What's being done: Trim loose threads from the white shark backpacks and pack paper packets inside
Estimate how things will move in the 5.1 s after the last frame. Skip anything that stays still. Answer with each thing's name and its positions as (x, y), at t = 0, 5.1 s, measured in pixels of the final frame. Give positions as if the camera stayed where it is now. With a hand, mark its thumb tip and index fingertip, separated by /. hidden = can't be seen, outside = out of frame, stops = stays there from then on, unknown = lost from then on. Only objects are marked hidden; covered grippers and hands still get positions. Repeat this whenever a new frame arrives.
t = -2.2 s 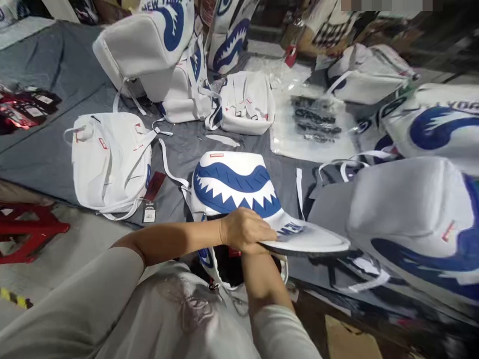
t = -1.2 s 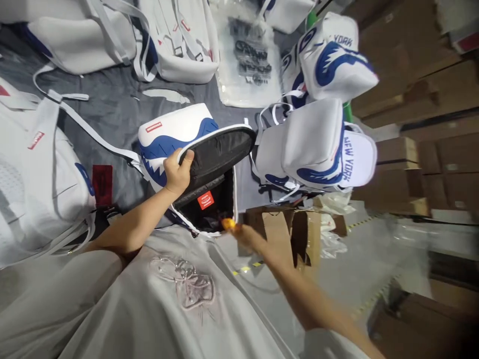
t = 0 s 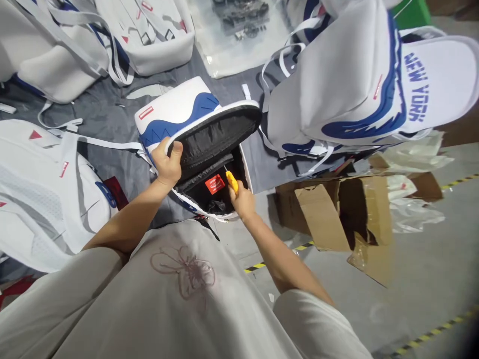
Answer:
white shark backpack: (45, 189) (132, 230)
orange air blow gun: (231, 182) (243, 191)
left hand: (178, 141)/(171, 155) (190, 232)/(192, 214)
right hand: (227, 189)/(231, 187) (239, 199)/(233, 183)

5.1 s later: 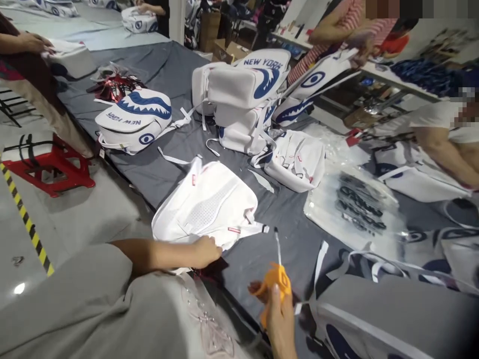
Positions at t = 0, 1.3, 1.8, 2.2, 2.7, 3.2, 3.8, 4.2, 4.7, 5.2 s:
white shark backpack: (206, 207) hidden (211, 210) (213, 214) (220, 213) (219, 210) (223, 208) (223, 206) stops
orange air blow gun: (275, 284) (224, 214) (257, 236) (291, 271) (279, 285) (198, 267) (223, 267) (222, 276) (200, 324) (201, 317)
right hand: (271, 282)/(269, 271) (227, 205)/(228, 210) (264, 237)/(270, 241) (282, 280)/(281, 285) (272, 293)/(278, 296) (198, 275)/(202, 279) (217, 268)/(221, 275) (217, 278)/(220, 284) (195, 323)/(195, 326) (188, 305)/(192, 307)

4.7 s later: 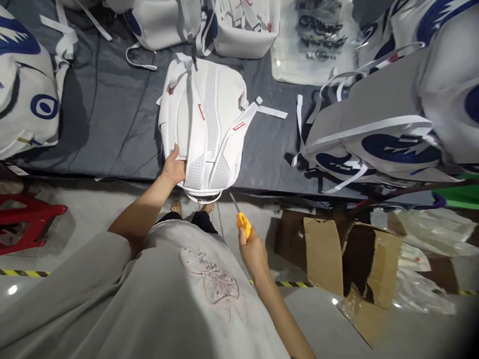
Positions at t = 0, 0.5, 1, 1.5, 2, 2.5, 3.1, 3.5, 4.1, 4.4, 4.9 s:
white shark backpack: (204, 125) (201, 123) (206, 126) (222, 115) (220, 118) (216, 119) (218, 120) (225, 119) (223, 116) (225, 115) (214, 118)
orange air blow gun: (243, 223) (241, 219) (237, 189) (260, 175) (268, 177) (256, 187) (259, 186) (254, 189) (255, 187) (254, 185) (243, 183)
left hand: (177, 142)/(194, 149) (199, 205)/(198, 206) (222, 201)/(220, 199) (253, 184)/(250, 178) (257, 182)/(253, 177) (230, 182)/(236, 160) (235, 181)/(237, 161) (243, 183)/(247, 174) (253, 181)/(247, 178) (256, 180)/(248, 178) (234, 184)/(227, 184)
right hand: (241, 225)/(241, 227) (228, 221)/(230, 220) (227, 193)/(229, 188) (251, 178)/(256, 175) (257, 174)/(260, 171) (246, 184)/(247, 182) (246, 182)/(249, 180) (245, 187)/(250, 184) (246, 185)/(252, 184) (245, 185)/(251, 183) (238, 183)/(241, 181)

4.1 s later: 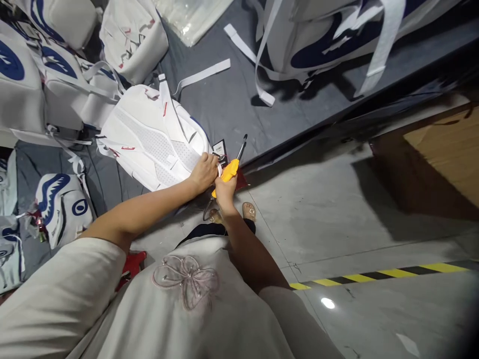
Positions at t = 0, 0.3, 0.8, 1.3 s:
orange air blow gun: (230, 171) (227, 170) (216, 175) (225, 172)
left hand: (214, 170)/(213, 169) (213, 168)/(210, 169) (187, 189)/(186, 191) (181, 207)/(185, 208)
right hand: (216, 177)/(225, 169) (215, 176)/(222, 170) (208, 179)/(213, 174) (212, 181)/(217, 173)

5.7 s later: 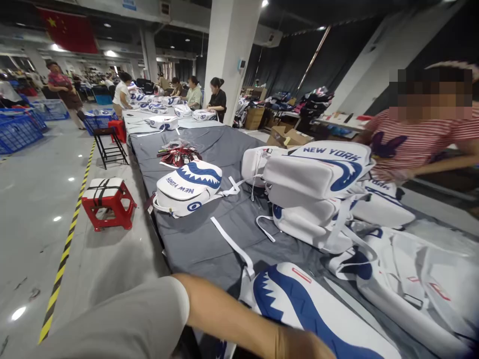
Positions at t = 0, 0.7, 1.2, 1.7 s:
white shark backpack: hidden (296, 343) (308, 346) outside

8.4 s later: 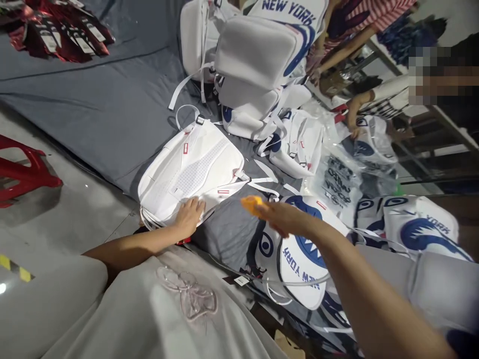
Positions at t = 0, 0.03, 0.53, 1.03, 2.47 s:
orange air blow gun: (253, 204) (250, 213) (257, 210) (221, 244) (201, 224)
left hand: (199, 220)/(205, 203) (199, 217)/(205, 202) (200, 204)/(199, 194) (151, 173)/(155, 176) (156, 162)/(175, 176)
right hand: (254, 202)/(260, 217) (254, 208)/(259, 223) (262, 208)/(261, 216) (224, 249)/(224, 249) (196, 226)/(199, 231)

